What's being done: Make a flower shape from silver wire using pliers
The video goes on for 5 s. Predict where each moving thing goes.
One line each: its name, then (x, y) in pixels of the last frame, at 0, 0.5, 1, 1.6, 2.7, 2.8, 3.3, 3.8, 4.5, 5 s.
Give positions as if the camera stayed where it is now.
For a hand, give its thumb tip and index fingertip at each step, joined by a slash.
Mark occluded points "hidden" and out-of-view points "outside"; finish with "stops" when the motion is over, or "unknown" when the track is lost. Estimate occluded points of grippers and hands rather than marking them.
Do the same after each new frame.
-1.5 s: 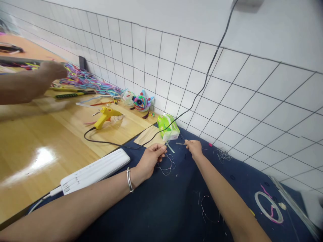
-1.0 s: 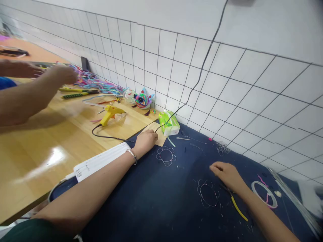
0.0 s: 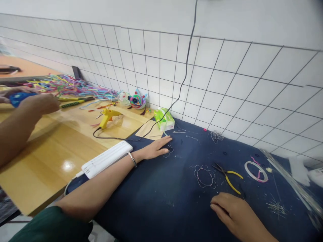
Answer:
left hand: (168, 150)/(172, 139) (157, 156)/(163, 154) (164, 155)/(161, 152) (153, 145)/(157, 145) (156, 150)/(156, 151) (155, 147)/(156, 146) (155, 144)/(161, 142) (161, 152)/(166, 151) (195, 172)/(197, 170) (204, 184)/(208, 185)
right hand: (216, 205)/(213, 208) (209, 207)/(206, 209) (209, 208)/(207, 209) (196, 179)/(194, 183) (167, 141)/(166, 141) (170, 140)/(169, 139) (172, 143)/(169, 143) (186, 149)/(184, 148) (237, 207)/(233, 205) (224, 203)/(219, 194)

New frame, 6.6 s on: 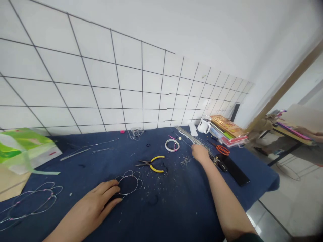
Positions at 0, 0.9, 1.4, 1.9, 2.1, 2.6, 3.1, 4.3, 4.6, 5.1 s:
bunch of long silver wires: hidden hidden hidden hidden hidden (208, 145) (218, 143) (37, 171) (100, 160) (51, 148)
left hand: (119, 201)/(122, 191) (119, 198)/(121, 185) (118, 198)/(120, 186) (118, 198)/(120, 183) (118, 198)/(119, 183) (116, 199)/(119, 184) (114, 198)/(117, 185) (21, 219)/(45, 215) (21, 223)/(55, 222) (37, 215)/(55, 208)
right hand: (192, 150)/(194, 148) (203, 136)/(201, 138) (196, 137)/(192, 139) (209, 144)/(210, 143) (205, 146)/(207, 144) (208, 145)/(210, 144) (227, 146)/(228, 149) (97, 208)/(83, 210) (117, 192)/(111, 188) (118, 186)/(112, 186)

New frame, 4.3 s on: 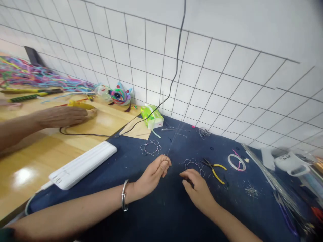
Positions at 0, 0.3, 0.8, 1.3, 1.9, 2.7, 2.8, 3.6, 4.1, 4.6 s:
bunch of long silver wires: (174, 138) (201, 150) (182, 129) (192, 144) (210, 171) (221, 178) (216, 174) (213, 169) (206, 171) (205, 169)
left hand: (166, 162)/(170, 166) (165, 163)/(172, 173) (171, 164)/(174, 165) (173, 171)/(177, 176) (175, 180)/(180, 185) (178, 190)/(181, 194) (178, 190)/(182, 193) (175, 186)/(177, 189) (171, 184)/(175, 188) (170, 183)/(175, 185)
right hand: (186, 182)/(180, 177) (193, 178)/(190, 171) (196, 174)/(190, 171) (179, 177)/(174, 172) (194, 177)/(188, 175) (190, 184)/(180, 182) (190, 183)/(181, 182) (184, 136)/(183, 137) (169, 131)/(169, 128) (167, 129)/(167, 126)

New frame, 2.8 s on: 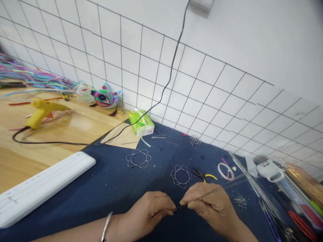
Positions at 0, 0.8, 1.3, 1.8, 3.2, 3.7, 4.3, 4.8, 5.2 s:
bunch of long silver wires: (215, 191) (209, 184) (203, 187) (202, 184) (175, 151) (184, 153) (171, 137) (171, 133) (172, 136)
left hand: (172, 210)/(176, 214) (168, 206)/(171, 210) (164, 204)/(169, 208) (163, 203)/(169, 205) (165, 185)/(167, 183) (168, 189)/(169, 191) (157, 173)/(157, 176) (156, 173)/(159, 176) (155, 177)/(157, 178)
right hand: (191, 207)/(181, 206) (177, 145)/(176, 146) (160, 139)/(160, 136) (158, 137)/(158, 133) (165, 196)/(161, 196) (165, 194)/(165, 199) (167, 193)/(161, 194) stops

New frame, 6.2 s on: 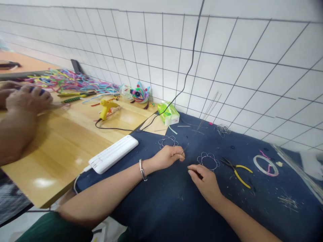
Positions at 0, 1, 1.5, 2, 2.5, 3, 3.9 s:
bunch of long silver wires: (202, 122) (233, 134) (231, 151) (234, 153) (165, 124) (170, 134) (195, 131)
yellow-handled pliers: (237, 170) (237, 170) (237, 170) (237, 170) (237, 170) (237, 171) (246, 172)
left hand: (182, 156)/(184, 160) (193, 171)/(195, 176) (190, 170)/(194, 173) (191, 170)/(194, 174) (191, 169)/(193, 172) (191, 178)/(194, 177) (194, 173)/(194, 173)
right hand: (192, 171)/(188, 169) (196, 169)/(195, 174) (196, 170)/(195, 173) (197, 172)/(194, 171) (203, 172)/(202, 162) (246, 181)/(247, 169) (250, 180)/(255, 171)

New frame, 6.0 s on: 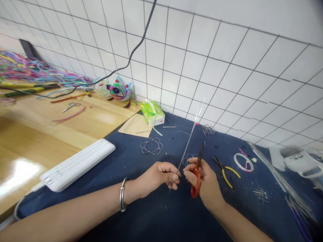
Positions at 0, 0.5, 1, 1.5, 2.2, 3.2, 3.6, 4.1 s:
bunch of long silver wires: (188, 143) (190, 156) (180, 147) (187, 161) (187, 163) (188, 164) stops
red-handled scissors: (197, 173) (194, 168) (200, 174) (194, 188) (194, 193) (195, 194) (193, 195) (194, 199)
left hand: (179, 177)/(180, 176) (180, 178)/(181, 178) (174, 167)/(176, 166) (176, 180)/(179, 179) (175, 184)/(181, 179) (175, 185)/(181, 178) stops
right hand: (188, 172)/(191, 162) (186, 167)/(189, 159) (193, 171)/(192, 165) (186, 187)/(185, 186) (185, 193)/(184, 190) stops

